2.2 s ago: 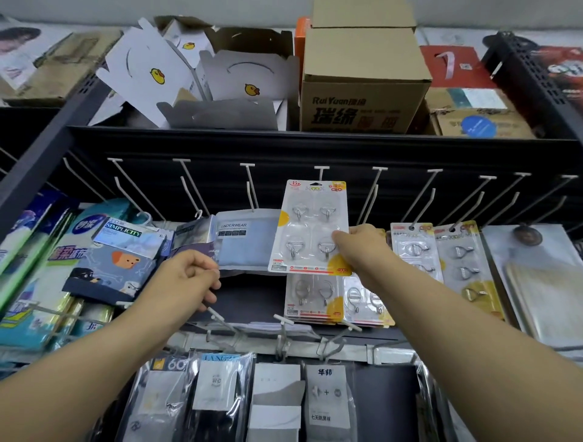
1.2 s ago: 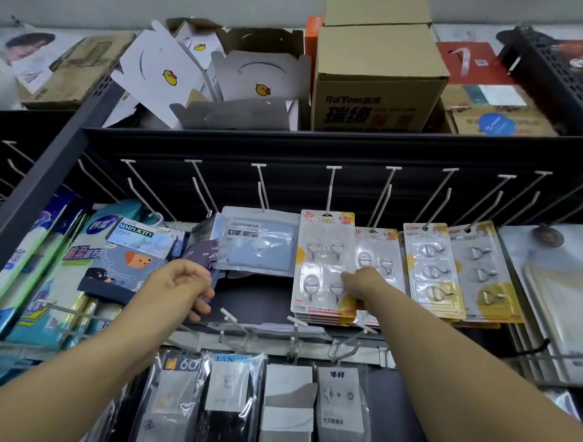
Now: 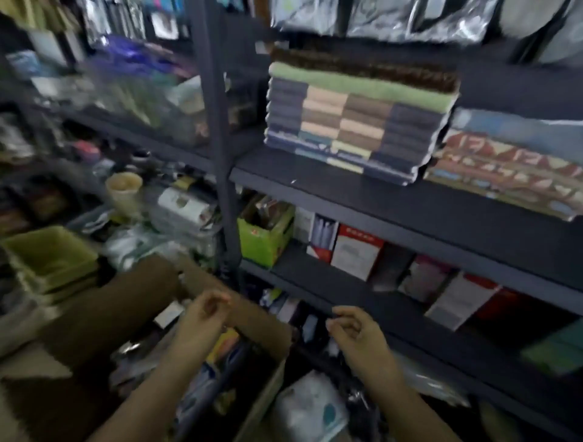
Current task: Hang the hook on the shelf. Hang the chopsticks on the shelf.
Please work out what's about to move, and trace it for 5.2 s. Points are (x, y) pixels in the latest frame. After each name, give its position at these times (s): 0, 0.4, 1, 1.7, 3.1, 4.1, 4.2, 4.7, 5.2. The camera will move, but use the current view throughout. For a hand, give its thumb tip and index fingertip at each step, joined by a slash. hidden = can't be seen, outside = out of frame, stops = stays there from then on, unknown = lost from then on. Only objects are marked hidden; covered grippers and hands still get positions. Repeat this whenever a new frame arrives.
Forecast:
pack of brown chopsticks: hidden (230, 399) (230, 399) (230, 399) (125, 248) (43, 62) (38, 45) outside outside
pack of brown chopsticks: hidden hidden hidden hidden (26, 243) outside outside outside outside
left hand: (229, 303)/(233, 306) (152, 399)/(155, 399) (175, 399)/(169, 396) (208, 419)/(205, 414) outside/(13, 240) outside outside outside outside
right hand: (325, 320)/(327, 313) (252, 384)/(255, 375) (215, 377)/(219, 377) (229, 393)/(228, 387) (104, 248)/(110, 234) (7, 33)/(26, 24) (1, 14)/(24, 7) outside outside

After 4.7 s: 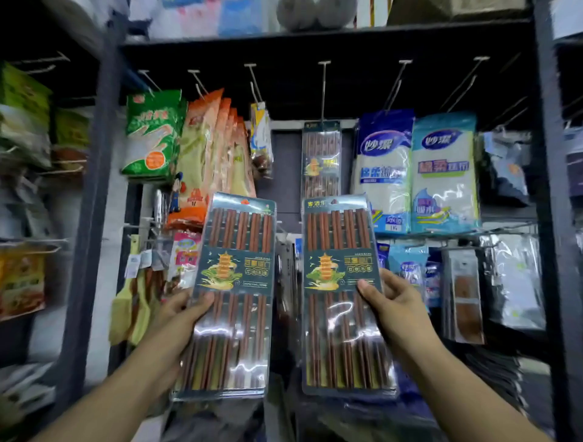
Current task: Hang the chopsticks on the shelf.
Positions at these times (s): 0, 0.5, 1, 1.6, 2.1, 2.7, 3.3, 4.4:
pack of brown chopsticks: (344, 293) (325, 174) (324, 146) (325, 157) (322, 171) (321, 166) (321, 166) hidden
pack of brown chopsticks: (230, 295) (226, 212) (242, 185) (251, 190) (263, 190) (276, 189) (322, 147) (322, 171)
left hand: (215, 294)/(219, 290) (212, 205)/(215, 206) (232, 173)/(235, 178) (241, 180)/(242, 178) unknown
right hand: (358, 286)/(360, 276) (335, 161)/(344, 157) (333, 131)/(339, 130) (333, 143)/(334, 144) (329, 166)/(340, 162) (307, 159)/(301, 172) (336, 147)/(334, 148) (332, 184)/(337, 188)

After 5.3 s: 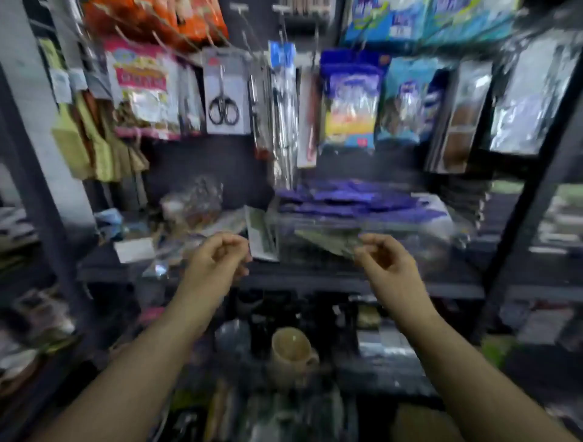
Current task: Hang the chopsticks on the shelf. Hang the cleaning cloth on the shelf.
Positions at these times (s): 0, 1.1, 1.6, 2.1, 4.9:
left hand: (242, 244)/(248, 248) outside outside outside unknown
right hand: (353, 251)/(354, 244) outside outside outside unknown

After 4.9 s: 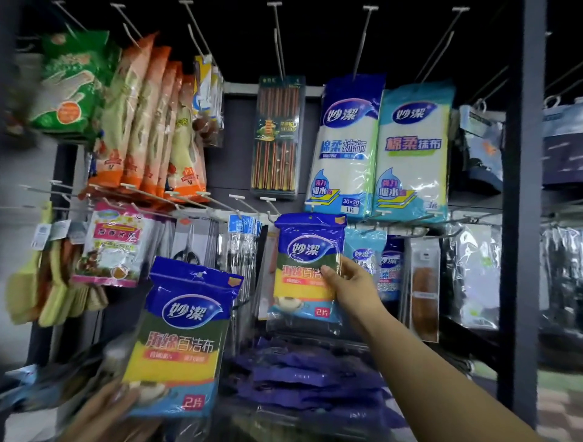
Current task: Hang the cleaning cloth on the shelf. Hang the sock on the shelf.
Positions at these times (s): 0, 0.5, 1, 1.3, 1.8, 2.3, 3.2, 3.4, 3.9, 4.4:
blue and yellow scouring cloth pack: hidden hidden (214, 340) (281, 338) (308, 273) (302, 269) (316, 286) hidden hidden hidden

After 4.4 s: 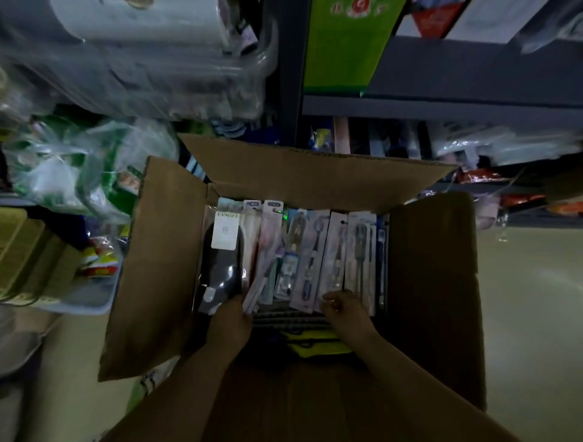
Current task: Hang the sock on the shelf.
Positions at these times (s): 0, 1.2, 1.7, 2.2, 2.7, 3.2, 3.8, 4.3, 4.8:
toothbrush in pale pink pack: (264, 272) (289, 273) (261, 244) (261, 244) (261, 244) (261, 244) hidden hidden hidden
black socks in clear bag: (220, 260) (220, 260) (210, 254) (205, 250) (223, 254) (207, 251) (246, 266) (254, 275) (192, 300)
cream socks in clear bag: hidden hidden hidden hidden (218, 247) (225, 252) (237, 259) (261, 244) (303, 217)
left hand: (248, 312)/(249, 305) (223, 292)/(222, 278) (201, 282)/(198, 264) (199, 282)/(197, 266) (200, 283)/(201, 269) (197, 283)/(198, 271) (250, 260)/(253, 257) (265, 284)/(260, 257) (222, 275)/(226, 246)
right hand: (325, 303)/(323, 301) (297, 282)/(303, 280) (215, 264)/(245, 263) (217, 265)/(231, 268) (238, 262)/(248, 253) (214, 266)/(254, 252) (262, 291)/(270, 272) (270, 252)/(277, 242) (287, 248)/(291, 230)

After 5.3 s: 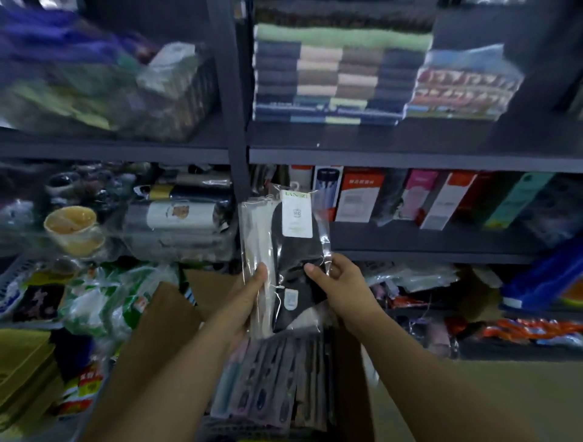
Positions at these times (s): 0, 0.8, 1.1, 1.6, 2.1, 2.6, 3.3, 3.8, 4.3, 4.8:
black socks in clear bag: (299, 260) (555, 131) (565, 48) outside outside outside outside hidden hidden hidden
cream socks in clear bag: (259, 264) (438, 155) (459, 78) (558, 1) outside outside outside outside outside outside
left hand: (270, 265)/(281, 263) (484, 161)/(404, 164) (477, 82)/(436, 85) outside/(504, 28) outside outside outside outside outside outside
right hand: (304, 268)/(306, 260) (524, 149)/(522, 133) (554, 59)/(547, 50) outside outside outside outside outside outside outside

